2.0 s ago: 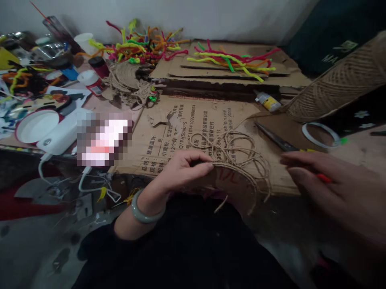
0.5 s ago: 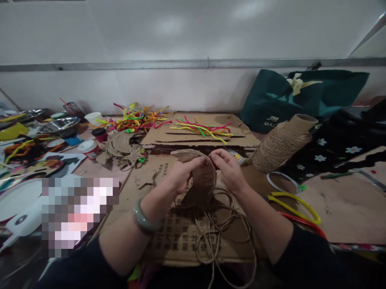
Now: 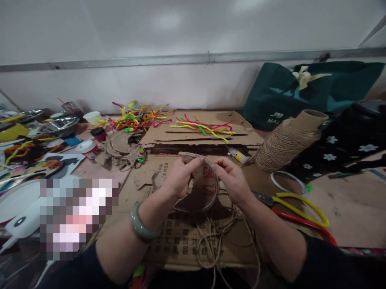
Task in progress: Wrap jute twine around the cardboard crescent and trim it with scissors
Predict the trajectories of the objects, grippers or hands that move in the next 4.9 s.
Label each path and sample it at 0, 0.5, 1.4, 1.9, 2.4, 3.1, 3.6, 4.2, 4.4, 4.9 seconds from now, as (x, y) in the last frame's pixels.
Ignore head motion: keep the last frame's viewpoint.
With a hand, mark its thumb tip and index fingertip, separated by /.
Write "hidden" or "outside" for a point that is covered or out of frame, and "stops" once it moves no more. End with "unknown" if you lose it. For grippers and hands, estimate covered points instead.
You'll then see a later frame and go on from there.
twine-edged cardboard crescent: (206, 181) (207, 178) (211, 189) (211, 192) (210, 192) (213, 192) (213, 194) (215, 198) stops
left hand: (207, 159)/(203, 161) (198, 152)/(193, 154) (207, 163)/(204, 161) (205, 161)/(203, 162) (207, 165)/(205, 165) (204, 157)/(201, 161) (204, 156)/(203, 165) (206, 161)/(205, 161) (206, 162)/(204, 163) (208, 165)/(204, 167)

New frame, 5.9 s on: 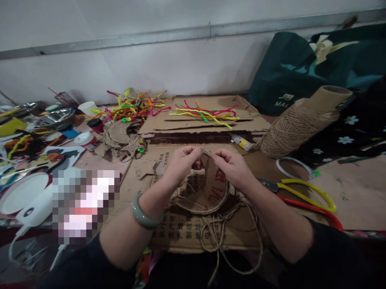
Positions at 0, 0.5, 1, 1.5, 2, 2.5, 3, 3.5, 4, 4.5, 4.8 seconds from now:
twine-edged cardboard crescent: (216, 187) (211, 180) (209, 175) (208, 171) (205, 160) (200, 151) (197, 145) (196, 140) (199, 135) (197, 133) (195, 133)
left hand: (207, 147)/(201, 158) (203, 145)/(197, 152) (206, 148)/(203, 153) (199, 141)/(196, 150) (203, 146)/(204, 147) (205, 146)/(205, 148) (206, 147)/(206, 151) (207, 147)/(202, 159) (209, 149)/(200, 159) (209, 155)/(203, 161) (210, 155)/(203, 162)

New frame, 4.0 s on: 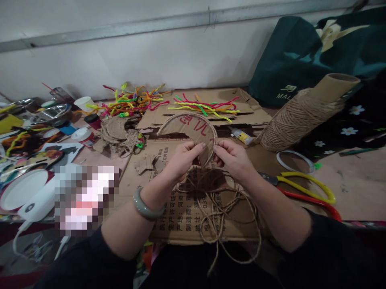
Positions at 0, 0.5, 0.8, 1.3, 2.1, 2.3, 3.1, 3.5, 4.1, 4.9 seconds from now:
twine-edged cardboard crescent: (198, 128) (196, 126) (194, 126) (199, 128) (202, 124) (202, 123) (211, 118) stops
left hand: (208, 143)/(199, 153) (208, 149)/(202, 155) (209, 149)/(202, 156) (212, 154)/(204, 161) (214, 161)/(212, 165) (215, 160)/(212, 165) (219, 156)/(216, 167) stops
right hand: (211, 147)/(214, 154) (210, 148)/(212, 155) (209, 148)/(213, 154) (212, 143)/(216, 150) (214, 140)/(219, 147) (214, 139)/(219, 147) (220, 133)/(225, 143) (221, 133)/(225, 142) (224, 132)/(227, 141) (220, 133)/(225, 143)

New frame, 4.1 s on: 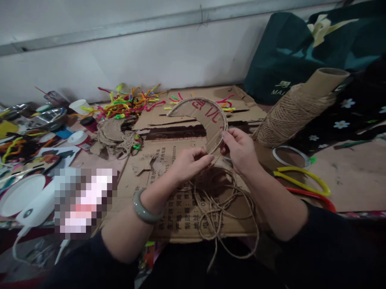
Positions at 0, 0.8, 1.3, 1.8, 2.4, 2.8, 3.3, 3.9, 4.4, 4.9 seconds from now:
twine-edged cardboard crescent: (209, 114) (206, 115) (194, 125) (198, 127) (201, 140) (208, 150) (211, 159) (216, 167) stops
left hand: (214, 156)/(208, 164) (214, 153)/(210, 164) (210, 150)/(204, 159) (210, 155)/(205, 163) (200, 140)/(200, 151) (205, 148)/(205, 157) (210, 155)/(204, 166) (213, 164)/(201, 174) (216, 160)/(201, 175) (213, 153)/(202, 171)
right hand: (218, 130)/(223, 139) (215, 131)/(220, 141) (208, 138)/(211, 147) (211, 135)/(216, 149) (209, 138)/(210, 149) (210, 139)/(210, 147) (210, 138)/(212, 146) (209, 141)/(211, 148) stops

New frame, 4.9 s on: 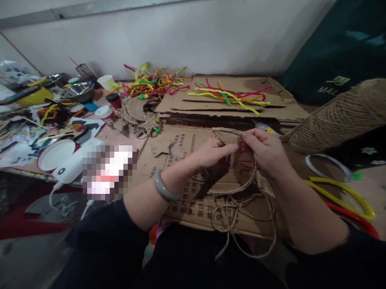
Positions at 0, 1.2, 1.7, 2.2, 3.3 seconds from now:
twine-edged cardboard crescent: (242, 161) (235, 141) (234, 137) (232, 136) (229, 127)
left hand: (239, 147)/(225, 164) (230, 128)/(224, 144) (227, 124)/(223, 142) (224, 124)/(223, 141) (224, 127)/(220, 141)

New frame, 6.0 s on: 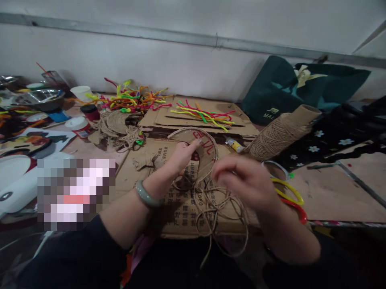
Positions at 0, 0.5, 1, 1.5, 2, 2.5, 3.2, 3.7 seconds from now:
twine-edged cardboard crescent: (205, 149) (212, 156) (215, 167) (215, 164) (215, 166) (213, 167) (209, 167) (204, 170)
left hand: (203, 140)/(201, 151) (207, 143)/(205, 149) (208, 146)/(206, 148) (201, 139)/(195, 141) (204, 142)/(198, 143) (198, 139)/(195, 144) (204, 145)/(201, 147) (200, 149)/(196, 150)
right hand: (219, 172)/(217, 178) (214, 142)/(212, 145) (214, 145)/(212, 147) (216, 142)/(214, 145) (214, 144)/(212, 147) (212, 146)/(212, 148) (210, 148)/(210, 151) (207, 153)/(208, 155)

